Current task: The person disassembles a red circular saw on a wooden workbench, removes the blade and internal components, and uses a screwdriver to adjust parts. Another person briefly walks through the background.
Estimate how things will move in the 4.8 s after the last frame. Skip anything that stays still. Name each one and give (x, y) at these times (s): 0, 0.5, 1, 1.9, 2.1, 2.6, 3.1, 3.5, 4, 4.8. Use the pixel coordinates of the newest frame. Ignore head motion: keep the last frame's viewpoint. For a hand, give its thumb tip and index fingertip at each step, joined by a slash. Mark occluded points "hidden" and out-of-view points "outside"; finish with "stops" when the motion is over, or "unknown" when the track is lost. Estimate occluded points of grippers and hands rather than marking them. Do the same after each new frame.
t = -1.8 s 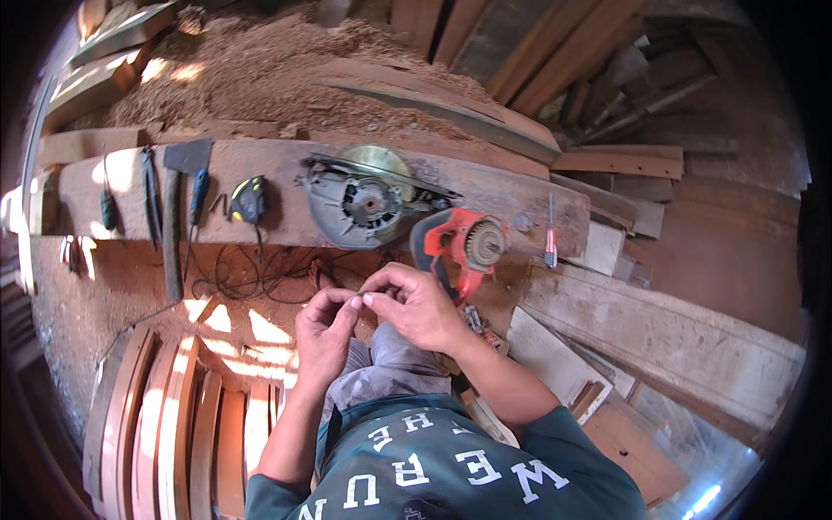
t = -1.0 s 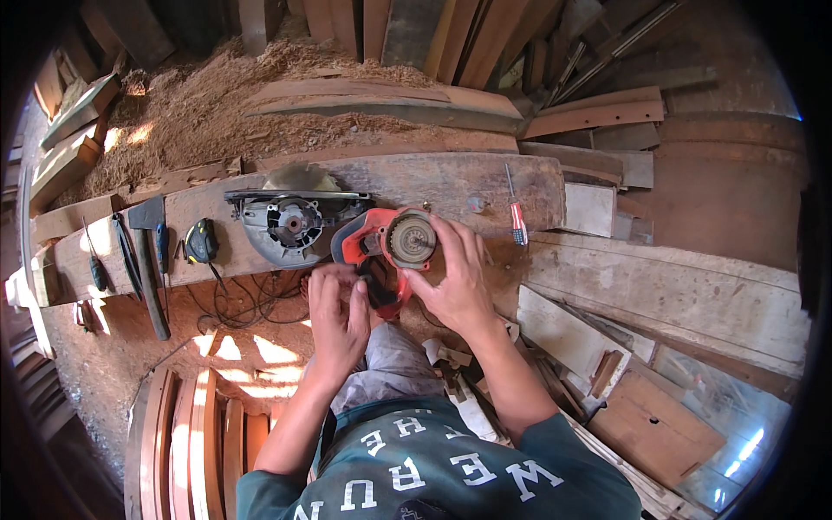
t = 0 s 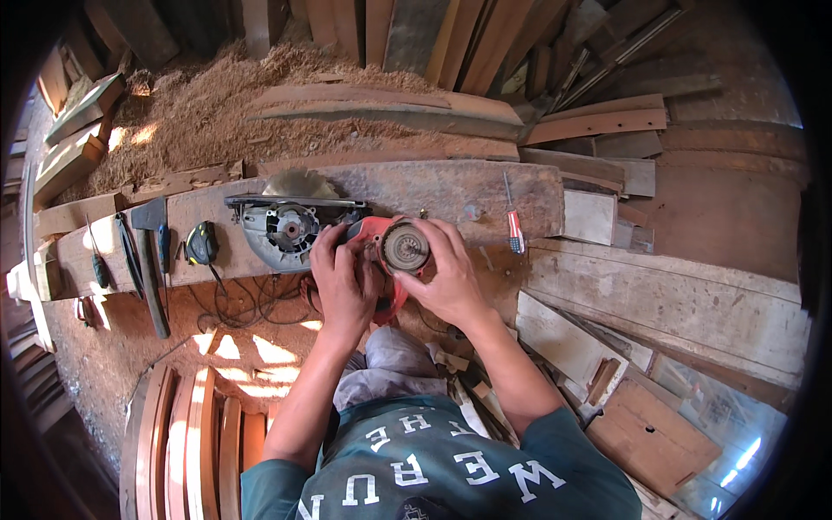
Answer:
red saw motor housing with handle: (393, 251) (390, 247) (392, 250) (383, 240) (387, 241) (390, 238) (391, 237) (390, 238) (398, 235) (403, 232)
small metal saw part: hidden (409, 305) (473, 240) hidden hidden hidden hidden hidden hidden hidden
left hand: (361, 255)/(357, 246) (406, 307)/(404, 305) (360, 286)/(347, 261) (404, 292)/(367, 221) (405, 287)/(370, 217) (408, 283)/(377, 216) (413, 278)/(367, 213) (409, 280)/(370, 212) (413, 269)/(371, 205) (420, 269)/(376, 208)
right hand: (406, 270)/(420, 219) (419, 311)/(415, 299) (454, 232)/(455, 230) (395, 267)/(403, 227) (399, 266)/(402, 226) (402, 257)/(405, 218) (407, 259)/(403, 221) (402, 258)/(395, 219) (409, 249)/(407, 214) (412, 247)/(423, 223)

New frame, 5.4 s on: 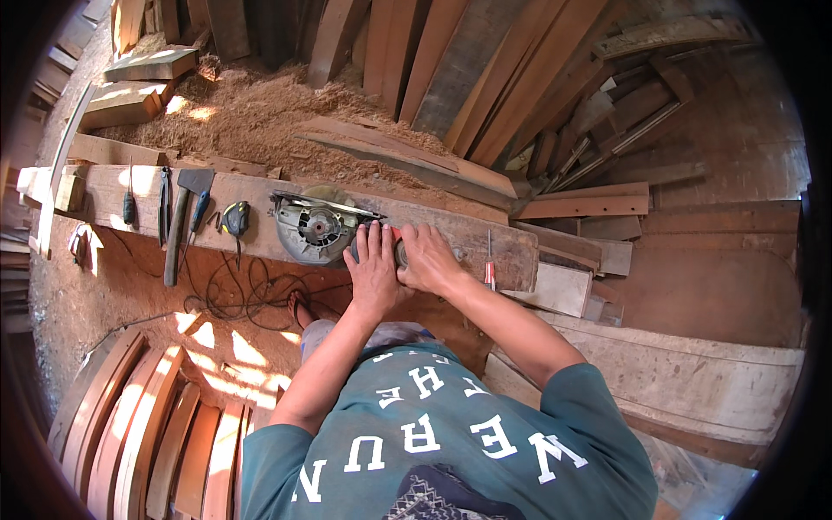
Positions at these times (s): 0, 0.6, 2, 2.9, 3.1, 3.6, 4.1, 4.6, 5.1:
screwdriver with red and white handle: (490, 265) (490, 265) (469, 293) (432, 296) (428, 292) (422, 290) (445, 285) (446, 278) (434, 273)
left hand: (407, 280)/(386, 226) (402, 277)/(405, 229) (395, 269)/(411, 232) (394, 265)/(412, 233) (393, 263)/(412, 231) (392, 265)/(412, 233) (392, 267)/(414, 234) (386, 268)/(414, 238) (382, 270)/(412, 242)
right hand: (403, 270)/(407, 234) (406, 265)/(411, 234) (455, 308)/(455, 296) (410, 317)/(416, 297) (401, 321)/(414, 291) (401, 317)/(409, 286) (427, 309)/(428, 284) (436, 294)/(432, 273) (421, 284)/(418, 279)

